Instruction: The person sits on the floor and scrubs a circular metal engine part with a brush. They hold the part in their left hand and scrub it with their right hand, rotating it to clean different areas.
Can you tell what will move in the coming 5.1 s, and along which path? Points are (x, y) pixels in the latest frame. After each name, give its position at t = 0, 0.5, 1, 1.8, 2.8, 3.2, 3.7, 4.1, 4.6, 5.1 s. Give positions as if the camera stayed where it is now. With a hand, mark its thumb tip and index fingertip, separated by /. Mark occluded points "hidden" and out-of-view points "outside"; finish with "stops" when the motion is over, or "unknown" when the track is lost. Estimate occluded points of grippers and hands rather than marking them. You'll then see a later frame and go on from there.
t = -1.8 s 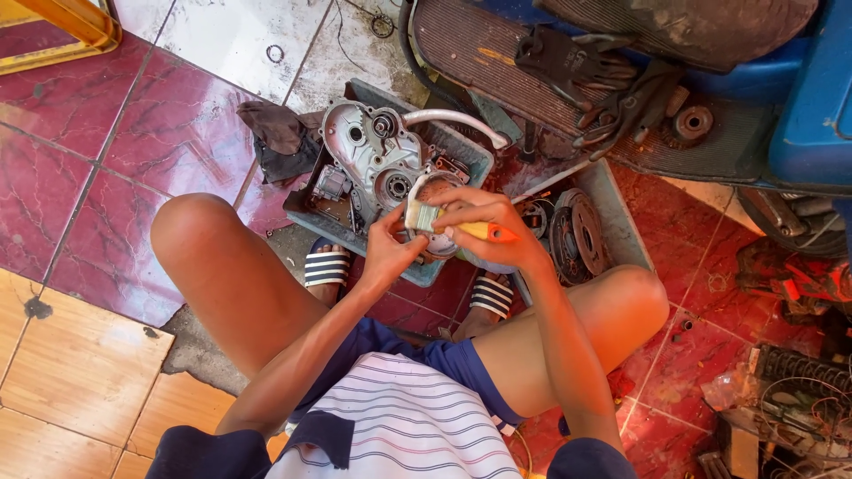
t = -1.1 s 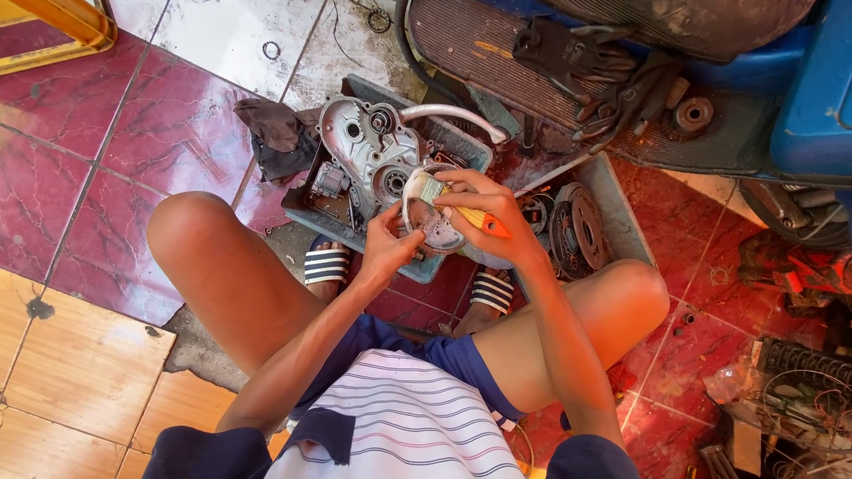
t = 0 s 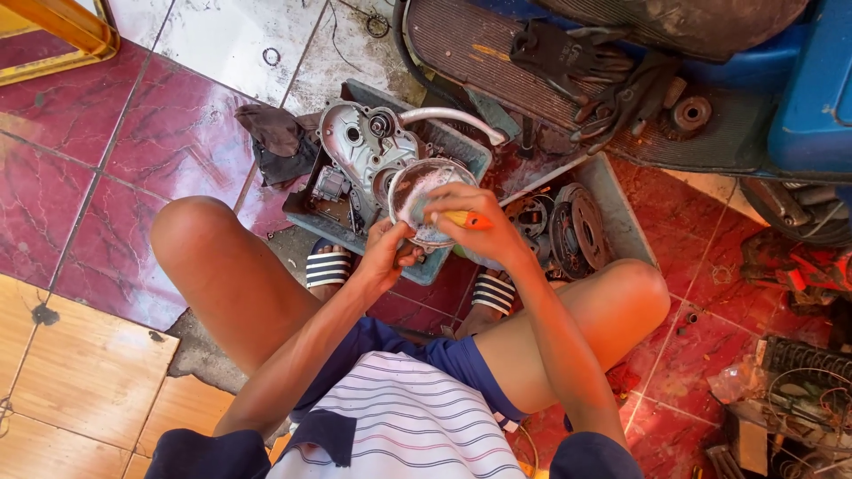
round metal engine cover: (431, 202) (440, 212) (434, 210) (439, 212) (421, 186) stops
brush with yellow and orange handle: (453, 216) (450, 218) (458, 200) (455, 213) (460, 211) (464, 207) (458, 213) (468, 204) (461, 206) (460, 209)
left hand: (416, 232)/(415, 224) (422, 238)/(422, 235) (423, 238)/(422, 231) (426, 242)/(428, 232) (415, 224)/(396, 180) (411, 225)/(386, 185) (394, 228)/(384, 199) (416, 225)/(403, 185) (411, 223)/(393, 184) (410, 223)/(389, 183)
right hand: (435, 216)/(423, 213) (434, 220)/(418, 212) (446, 198)/(436, 190) (437, 213)/(424, 208) (443, 210)/(431, 210) (448, 201)/(438, 197) (447, 216)/(434, 217) (457, 202)/(445, 202) (448, 204)/(435, 198) (446, 208)/(438, 204)

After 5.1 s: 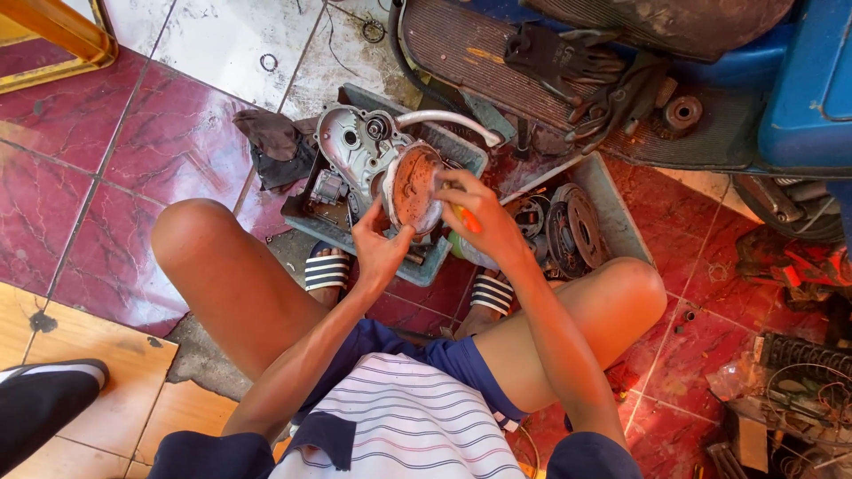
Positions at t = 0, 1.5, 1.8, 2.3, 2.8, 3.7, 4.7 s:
round metal engine cover: (415, 189) (414, 190) (416, 191) (430, 201) (421, 188) (416, 191) (427, 201)
brush with yellow and orange handle: (457, 208) (454, 211) (453, 217) (443, 216) (461, 228) (448, 203) (450, 202)
left hand: (407, 223)/(386, 183) (410, 222)/(387, 186) (404, 224)/(403, 212) (417, 234)/(414, 229) (406, 224)/(407, 218) (405, 225)/(383, 187) (415, 230)/(413, 231)
right hand: (443, 207)/(434, 203) (441, 210)/(429, 206) (432, 217)/(421, 213) (424, 215)/(414, 197) (451, 231)/(436, 228) (432, 198)/(422, 195) (431, 197)/(427, 178)

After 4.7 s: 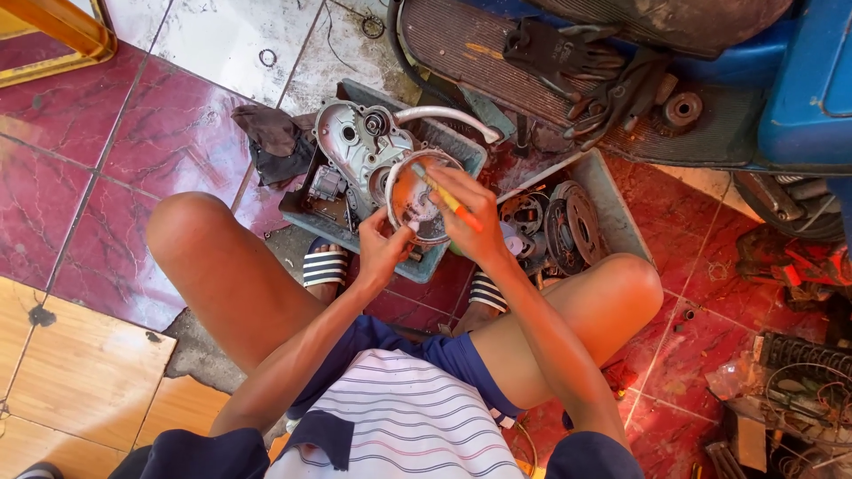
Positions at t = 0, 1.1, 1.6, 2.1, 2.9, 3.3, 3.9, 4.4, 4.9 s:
round metal engine cover: (425, 197) (426, 197) (432, 194) (442, 196) (442, 198) (437, 190) (437, 186) (428, 183) (429, 180)
brush with yellow and orange handle: (447, 198) (443, 204) (451, 205) (461, 195) (467, 194) (468, 206) (473, 186) (468, 197) (469, 190)
left hand: (412, 226)/(411, 227) (411, 230)/(415, 223) (424, 217)/(424, 205) (430, 221)/(431, 209) (430, 220)/(431, 214) (429, 221)/(429, 205) (432, 220)/(410, 179) (416, 222)/(402, 185) (420, 217)/(397, 177)
right hand: (429, 193)/(425, 174) (423, 211)/(414, 197) (435, 205)/(423, 193) (439, 196)/(433, 181) (444, 197)/(438, 180) (448, 215)/(438, 203) (458, 187)/(452, 174) (459, 197)/(444, 184) (453, 196)/(447, 187)

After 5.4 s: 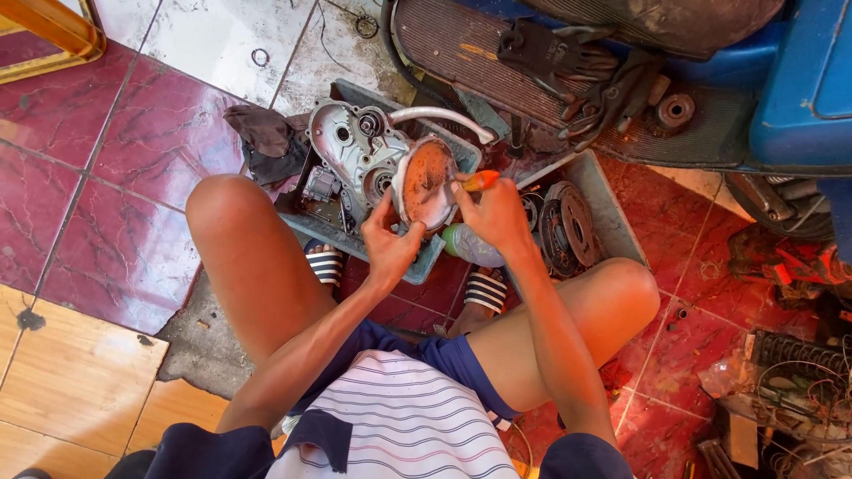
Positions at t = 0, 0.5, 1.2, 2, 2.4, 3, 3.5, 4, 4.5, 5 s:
round metal engine cover: (427, 185) (425, 187) (421, 184) (412, 187) (418, 184) (416, 181) (412, 179) stops
brush with yellow and orange handle: (469, 184) (459, 192) (457, 202) (444, 214) (457, 188) (462, 190) (456, 192) stops
left hand: (417, 221)/(391, 182) (417, 223)/(391, 186) (419, 218)/(397, 178) (414, 213)/(395, 176) (416, 218)/(384, 180) (411, 215)/(383, 175) (409, 215)/(378, 174) (408, 210)/(376, 167) (404, 210)/(372, 170) (404, 210)/(370, 171)
right hand: (455, 187)/(454, 181) (449, 189)/(438, 174) (446, 212)/(437, 192) (441, 200)/(426, 200) (428, 186)/(454, 208) (438, 195)/(431, 185) (439, 194)/(431, 183) (438, 191)/(433, 178) (432, 192)/(424, 178) (430, 195)/(422, 183)

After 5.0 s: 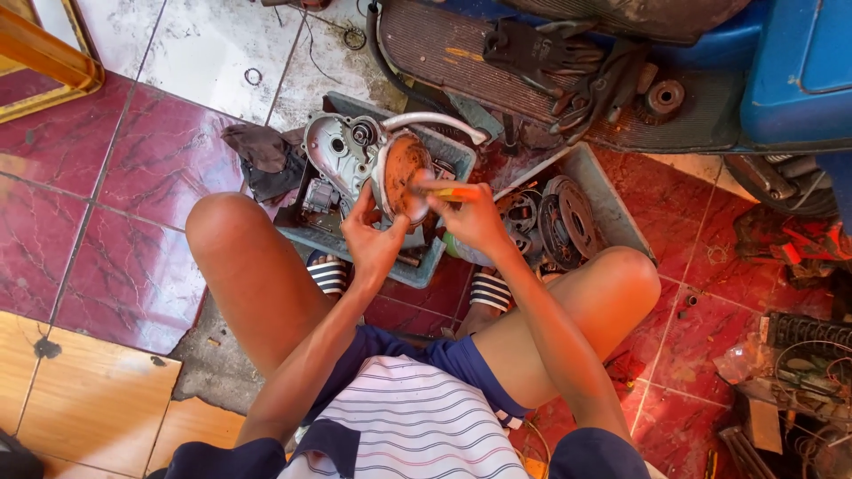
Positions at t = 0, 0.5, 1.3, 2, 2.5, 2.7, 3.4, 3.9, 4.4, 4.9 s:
right hand: (425, 197)/(416, 186) (422, 200)/(413, 193) (429, 205)/(423, 203) (427, 208)/(419, 201) (418, 203)/(447, 222) (418, 209)/(444, 229) (422, 205)/(426, 210) (423, 205)/(413, 196) (426, 204)/(414, 193) (423, 203)/(421, 195)

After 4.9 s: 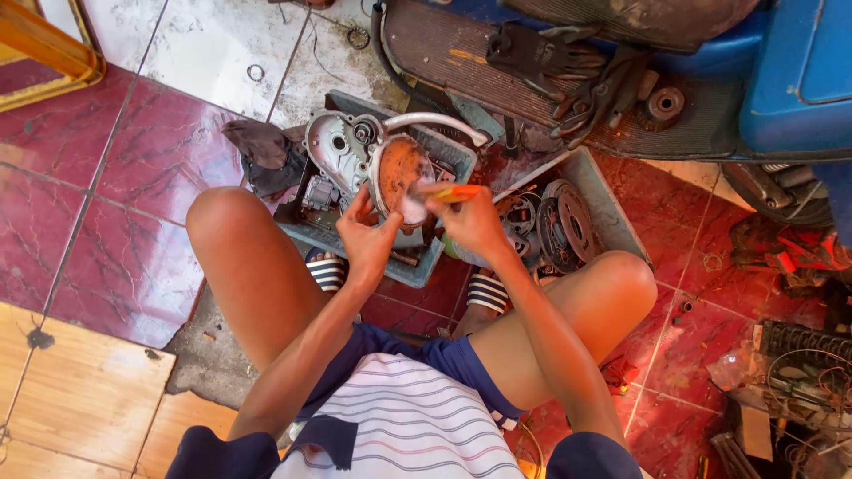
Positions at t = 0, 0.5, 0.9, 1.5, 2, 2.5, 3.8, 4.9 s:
round metal engine cover: (403, 180) (400, 176) (404, 178) (408, 179) (408, 181) (405, 185) (408, 187) (407, 197)
brush with yellow and orange handle: (446, 194) (446, 192) (454, 186) (455, 184) (454, 189) (451, 191) (444, 203) (436, 210)
right hand: (424, 203)/(422, 196) (427, 197)/(419, 183) (434, 188)/(424, 173) (433, 192)/(427, 175) (434, 191)/(427, 176) (430, 190)/(423, 177) (425, 211)/(417, 201) (424, 218)/(414, 210)

